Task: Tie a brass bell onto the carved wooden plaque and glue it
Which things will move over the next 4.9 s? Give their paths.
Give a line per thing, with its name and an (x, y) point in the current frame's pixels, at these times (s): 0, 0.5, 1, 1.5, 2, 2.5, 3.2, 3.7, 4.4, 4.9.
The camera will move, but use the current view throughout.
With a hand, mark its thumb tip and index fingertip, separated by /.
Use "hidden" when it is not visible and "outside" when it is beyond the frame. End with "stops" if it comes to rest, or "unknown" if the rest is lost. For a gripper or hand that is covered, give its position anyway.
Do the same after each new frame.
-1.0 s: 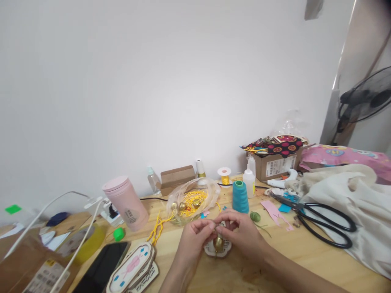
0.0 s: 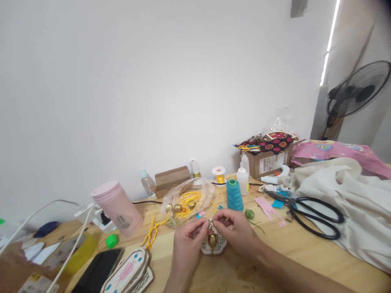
left hand: (209, 224)/(211, 219) (210, 226)/(214, 218) (210, 227)/(213, 218) (209, 227)/(212, 222) (211, 228)/(215, 224) (209, 227)/(212, 226) (207, 224)/(209, 225) (208, 222)/(210, 220) (210, 227)/(208, 227) (208, 224)/(204, 223)
right hand: (215, 223)/(210, 226) (214, 222)/(207, 223) (213, 223)/(209, 228) (215, 224)/(212, 230) (220, 226)/(218, 229) (221, 222)/(219, 226) (221, 222)/(219, 225) (219, 221)/(217, 225) (219, 223)/(217, 227) (217, 222)/(214, 226)

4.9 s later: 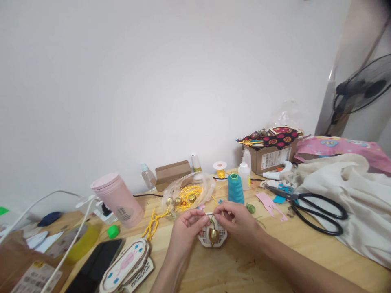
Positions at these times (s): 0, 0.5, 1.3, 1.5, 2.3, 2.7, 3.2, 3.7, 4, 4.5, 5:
brass bell with short cord: (214, 234) (214, 235) (214, 235) (214, 234) (214, 235) (215, 237) (218, 242) (219, 243) (217, 240) (215, 239) (213, 237)
left hand: (208, 217)/(205, 216) (209, 217)/(205, 216) (214, 221)/(214, 219) (212, 219)/(214, 216) (212, 219)/(213, 224) (215, 228)/(214, 234) (219, 243)/(216, 245) (218, 246)/(217, 247) (218, 239)/(216, 239) (217, 229)/(216, 237) (213, 220)/(213, 227)
right hand: (218, 215)/(214, 219) (211, 220)/(209, 223) (214, 215)/(215, 222) (213, 214)/(214, 222) (216, 218)/(216, 223) (216, 227)/(214, 230) (215, 241)/(210, 233) (217, 245)/(213, 240) (214, 235)/(213, 233) (214, 230)/(214, 230) (213, 225)/(212, 222)

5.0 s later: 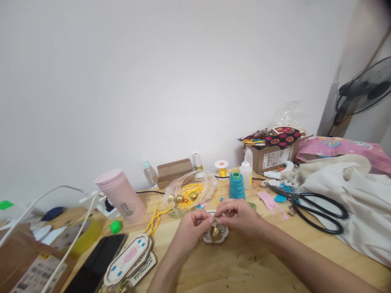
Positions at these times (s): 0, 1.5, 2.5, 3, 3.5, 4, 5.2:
right hand: (215, 221)/(214, 219) (216, 219)/(213, 219) (218, 220)/(218, 221) (216, 216)/(218, 219) (217, 216)/(216, 221) (218, 214)/(213, 217) (223, 215)/(220, 218)

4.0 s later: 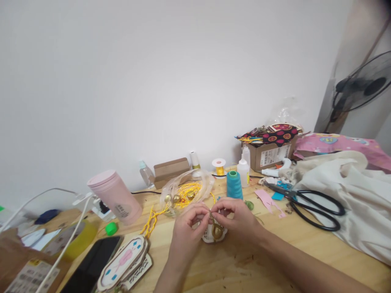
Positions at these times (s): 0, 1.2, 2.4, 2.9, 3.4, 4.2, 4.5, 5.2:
brass bell with short cord: (217, 231) (215, 231) (215, 231) (215, 231) (216, 230) (210, 235) (210, 233) (214, 233)
left hand: (209, 214)/(212, 218) (208, 215)/(213, 220) (209, 217)/(215, 219) (208, 216)/(212, 218) (209, 214)/(209, 205) (216, 222)/(217, 226) (215, 220)/(216, 224) (213, 220)/(217, 217)
right hand: (215, 214)/(210, 217) (219, 215)/(216, 218) (220, 216)/(216, 219) (220, 215)/(216, 218) (214, 217)/(210, 216) (214, 214)/(213, 220) (217, 207)/(220, 219) (217, 206)/(224, 221)

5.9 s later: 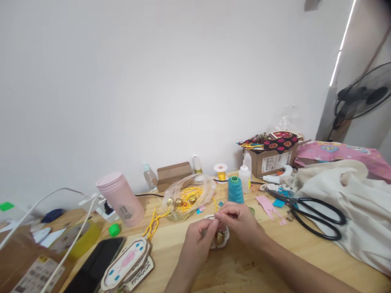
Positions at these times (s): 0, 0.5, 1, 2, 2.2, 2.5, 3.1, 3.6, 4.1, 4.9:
brass bell with short cord: (219, 238) (218, 237) (213, 239) (213, 237) (213, 238) (214, 239) (214, 236) (214, 236) (211, 238) (209, 237)
large black scissors: (307, 212) (307, 212) (307, 212) (307, 212) (307, 212) (307, 212) (307, 212) (307, 212) (307, 212) (298, 206)
left hand: (218, 220)/(226, 228) (218, 222)/(222, 228) (213, 224)/(217, 232) (215, 221)/(219, 232) (214, 222)/(218, 233) (214, 224)/(220, 234) (212, 220)/(217, 220) (214, 222)/(215, 223) (212, 220)/(215, 219) (211, 218)/(212, 223)
right hand: (216, 214)/(219, 227) (218, 211)/(217, 221) (222, 217)/(219, 222) (217, 216)/(217, 222) (218, 216)/(217, 223) (215, 218)/(219, 225) (214, 220)/(209, 211) (216, 218)/(215, 222) (216, 219)/(215, 223) (303, 209)/(297, 201)

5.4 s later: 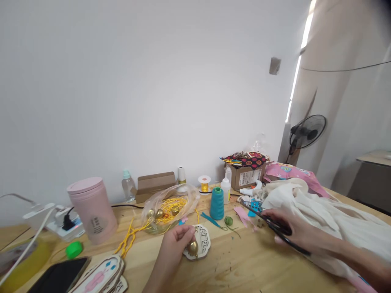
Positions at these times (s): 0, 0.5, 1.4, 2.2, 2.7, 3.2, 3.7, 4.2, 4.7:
brass bell with short cord: (192, 247) (195, 250) (194, 250) (197, 246) (220, 237) (214, 232) (216, 235) (210, 244) (209, 245)
large black scissors: (276, 227) (233, 247) (270, 229) (282, 224) stops
right hand: (273, 237)/(259, 217) (226, 259)/(228, 248) (271, 227)/(262, 220) (202, 236)/(197, 238) (210, 235)/(207, 238) (203, 235)/(192, 231) (201, 235)/(197, 245) (205, 228)/(199, 232) (205, 232)/(201, 235)

